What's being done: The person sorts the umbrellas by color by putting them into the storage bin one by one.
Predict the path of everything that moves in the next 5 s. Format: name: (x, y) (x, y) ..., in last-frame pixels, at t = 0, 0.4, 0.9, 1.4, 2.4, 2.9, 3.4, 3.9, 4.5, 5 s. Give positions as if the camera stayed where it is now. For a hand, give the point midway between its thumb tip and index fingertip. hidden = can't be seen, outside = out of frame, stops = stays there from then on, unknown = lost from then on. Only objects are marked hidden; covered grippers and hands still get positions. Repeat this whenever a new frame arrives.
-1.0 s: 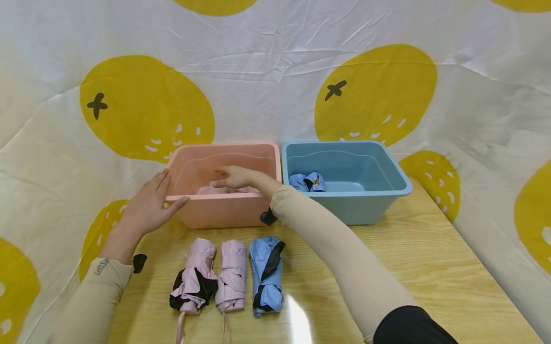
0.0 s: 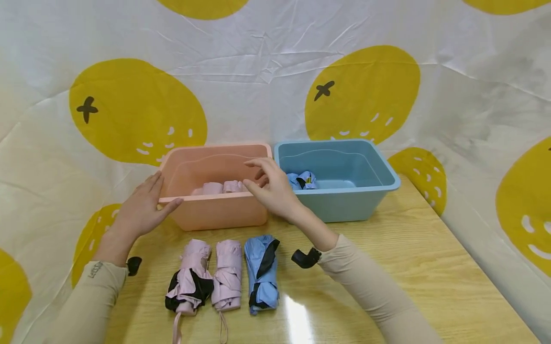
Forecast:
blue and black folded umbrella: (262, 273) (262, 273) (262, 273) (261, 273) (268, 271) (276, 254) (298, 219) (329, 183) (341, 152) (333, 162)
right hand: (241, 173) (261, 205) (255, 244) (247, 256) (253, 256) (266, 241) (294, 209) (332, 169) (343, 134) (331, 146)

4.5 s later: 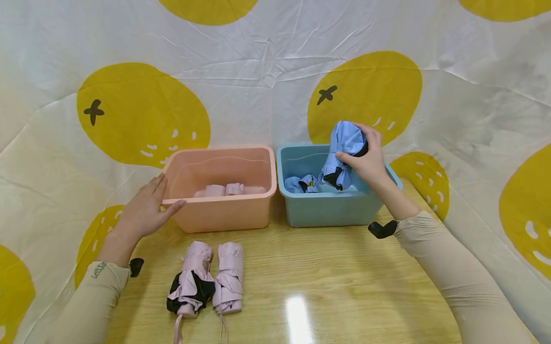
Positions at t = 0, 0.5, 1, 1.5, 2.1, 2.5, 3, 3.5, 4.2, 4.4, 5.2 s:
blue and black folded umbrella: (343, 156) (335, 166) (326, 177) (323, 180) (326, 184) stops
right hand: (345, 137) (333, 149) (322, 167) (320, 175) (321, 180) (323, 175) (336, 153) (370, 162) (386, 170) (385, 171) unknown

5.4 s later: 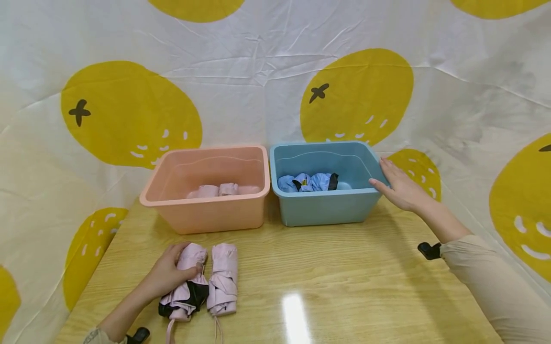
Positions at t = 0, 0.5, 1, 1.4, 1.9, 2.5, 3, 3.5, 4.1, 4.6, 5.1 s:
pink and black folded umbrella: (186, 281) (187, 272) (189, 239) (197, 190) (216, 155) (242, 169) (251, 174) (252, 180) (251, 182) (250, 187) (250, 187)
left hand: (192, 258) (188, 245) (182, 213) (181, 165) (201, 135) (233, 148) (249, 159) (253, 170) (252, 176) (251, 174) (245, 167)

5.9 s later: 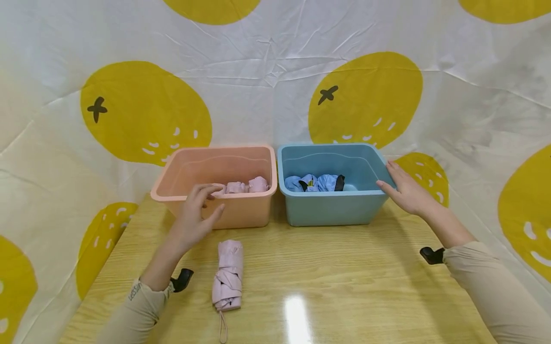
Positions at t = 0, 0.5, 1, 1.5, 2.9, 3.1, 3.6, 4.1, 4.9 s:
pink folded umbrella: (228, 275) (228, 275) (228, 275) (229, 275) (231, 266) (233, 257) (232, 229) (212, 189) (196, 162)
left hand: (221, 198) (219, 231) (231, 251) (235, 252) (233, 245) (233, 237) (228, 209) (201, 169) (187, 144)

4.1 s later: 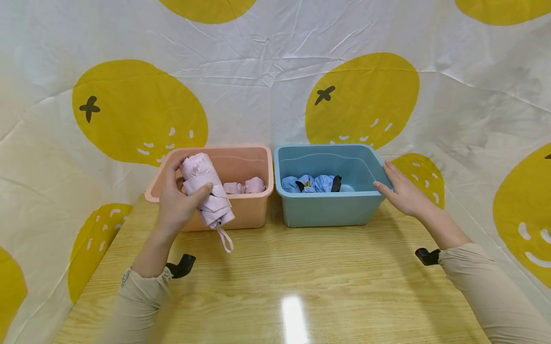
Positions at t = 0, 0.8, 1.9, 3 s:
pink folded umbrella: (208, 190) (191, 163) (196, 182) (195, 187)
left hand: (197, 170) (183, 144) (197, 179) (198, 170)

